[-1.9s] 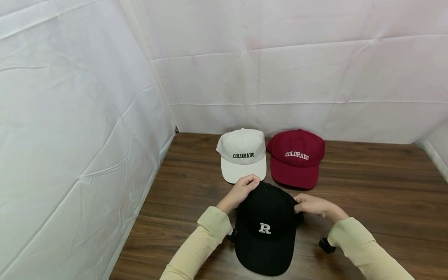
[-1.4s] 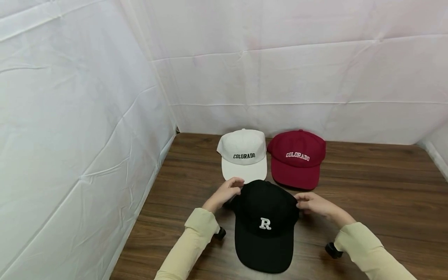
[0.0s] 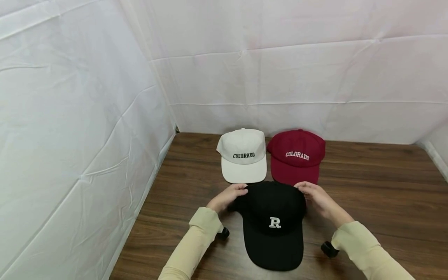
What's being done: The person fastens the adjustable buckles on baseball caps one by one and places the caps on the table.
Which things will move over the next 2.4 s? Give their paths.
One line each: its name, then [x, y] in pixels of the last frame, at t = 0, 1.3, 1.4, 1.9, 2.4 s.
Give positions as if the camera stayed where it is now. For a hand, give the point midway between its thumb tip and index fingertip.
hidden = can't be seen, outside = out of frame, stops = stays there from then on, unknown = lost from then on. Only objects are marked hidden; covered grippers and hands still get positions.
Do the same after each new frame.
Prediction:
black baseball cap with white R: [273, 222] [270, 219] [269, 216] [269, 210] hidden
right hand: [296, 186] [299, 196] stops

